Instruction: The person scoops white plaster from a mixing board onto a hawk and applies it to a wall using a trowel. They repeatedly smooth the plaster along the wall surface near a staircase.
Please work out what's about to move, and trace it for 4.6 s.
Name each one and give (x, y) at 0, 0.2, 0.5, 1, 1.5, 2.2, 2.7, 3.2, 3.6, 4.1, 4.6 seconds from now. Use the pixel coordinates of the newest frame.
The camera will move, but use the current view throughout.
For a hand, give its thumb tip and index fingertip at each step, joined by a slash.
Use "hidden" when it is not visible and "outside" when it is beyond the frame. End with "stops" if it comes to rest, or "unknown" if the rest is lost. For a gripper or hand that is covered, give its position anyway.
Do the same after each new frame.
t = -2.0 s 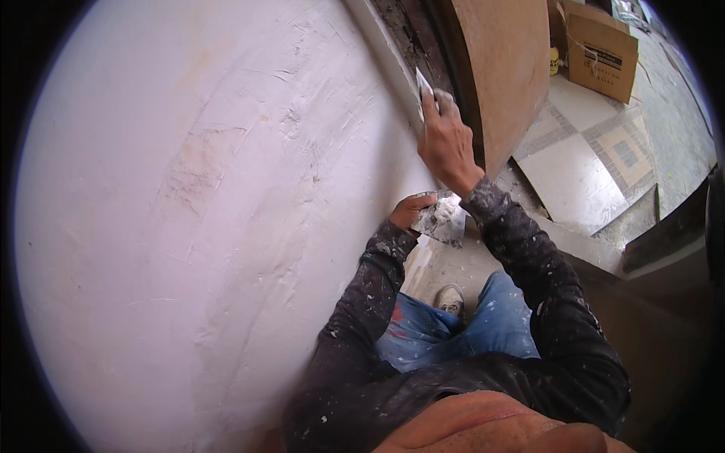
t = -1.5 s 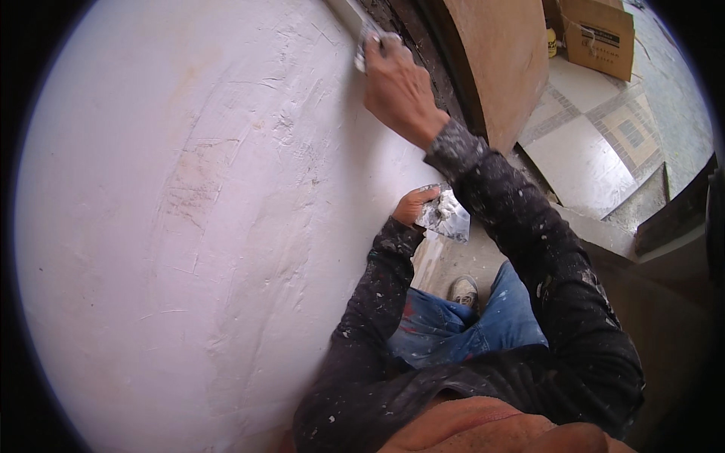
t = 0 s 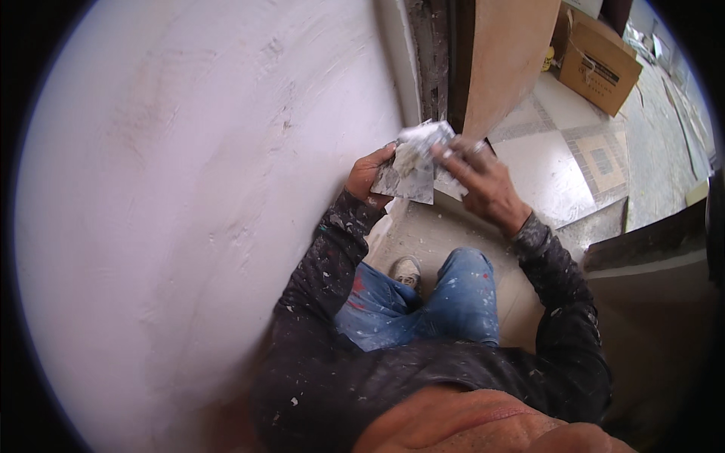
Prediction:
metal plate loaded with white plaster: (406, 177) (395, 157) (405, 180) (418, 206) (418, 206) (414, 199) (418, 202) (418, 203) (417, 203) (418, 166) (393, 147)
flat metal scraper blade: (427, 142) (452, 132) (454, 141) (424, 116) (413, 17) (449, 107) outside outside (441, 55) (452, 104) (460, 134)
left hand: (390, 146)/(412, 142) (373, 138)/(395, 134) (384, 150)/(410, 148) (408, 170)/(430, 171) (406, 167)/(428, 165) (402, 167)/(425, 165) (404, 170)/(430, 167) (405, 169)/(429, 167) (405, 169)/(429, 168) (394, 143)/(418, 139) (366, 135)/(386, 123)
right hand: (462, 171)/(439, 144) (472, 162)/(458, 138) (459, 150)/(452, 150) (437, 92)/(434, 95) outside (468, 107)/(467, 96) outside (452, 7)/outside (449, 95)/(434, 77) (494, 136)/(464, 116) (476, 118)/(470, 118)

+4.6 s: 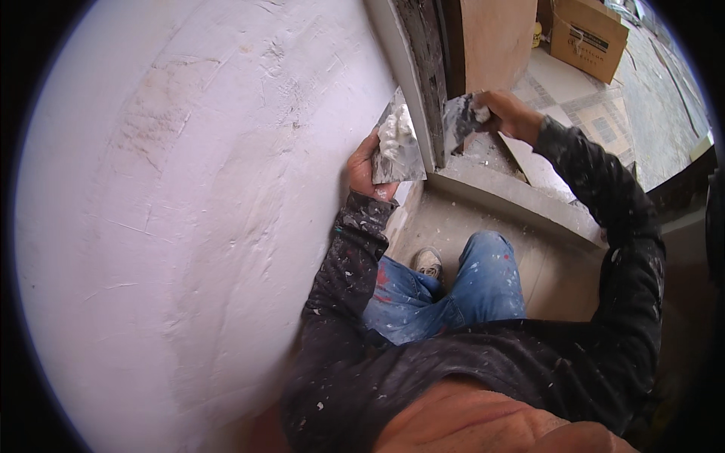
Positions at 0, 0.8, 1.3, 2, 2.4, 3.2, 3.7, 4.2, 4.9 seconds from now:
metal plate loaded with white plaster: (398, 142) (388, 153) (391, 169) (422, 163) (414, 139) (387, 169) (401, 183) stops
flat metal scraper blade: (461, 120) (404, 49) outside (470, 129) (518, 81) (462, 48) outside outside (396, 7)
left hand: (371, 133)/(388, 119) (362, 132)/(388, 116) (360, 143)/(389, 140) (396, 138)/(419, 124) (384, 113)/(403, 112) (368, 152)/(384, 149) (384, 172)/(399, 166) stops
right hand: (474, 103)/(468, 103) (410, 6)/(413, 15) outside (503, 167)/(472, 150) (557, 102)/(529, 95) (489, 72)/(474, 58) outside (389, 6)/outside (397, 31)/(397, 7)

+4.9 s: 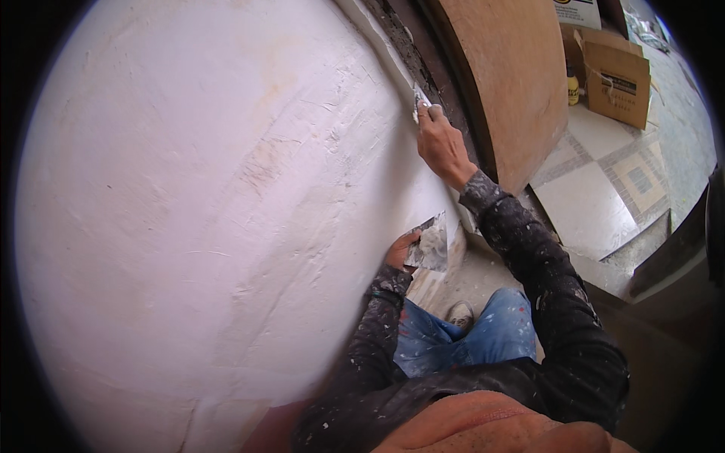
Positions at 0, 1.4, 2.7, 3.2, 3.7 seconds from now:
metal plate loaded with white plaster: (429, 243) (410, 230) (433, 224) (438, 232) (439, 234)
flat metal scraper blade: (420, 102) (455, 200) (470, 167) (382, 37) (407, 72)
left hand: (417, 231)/(430, 228) (395, 217)/(407, 206) (415, 212)/(429, 209) (424, 219)/(437, 215) (423, 222)/(436, 218)
right hand: (422, 122)/(421, 101) (480, 226)/(456, 216) (489, 181)/(469, 164) (391, 67)/(390, 47) (417, 108)/(412, 83)

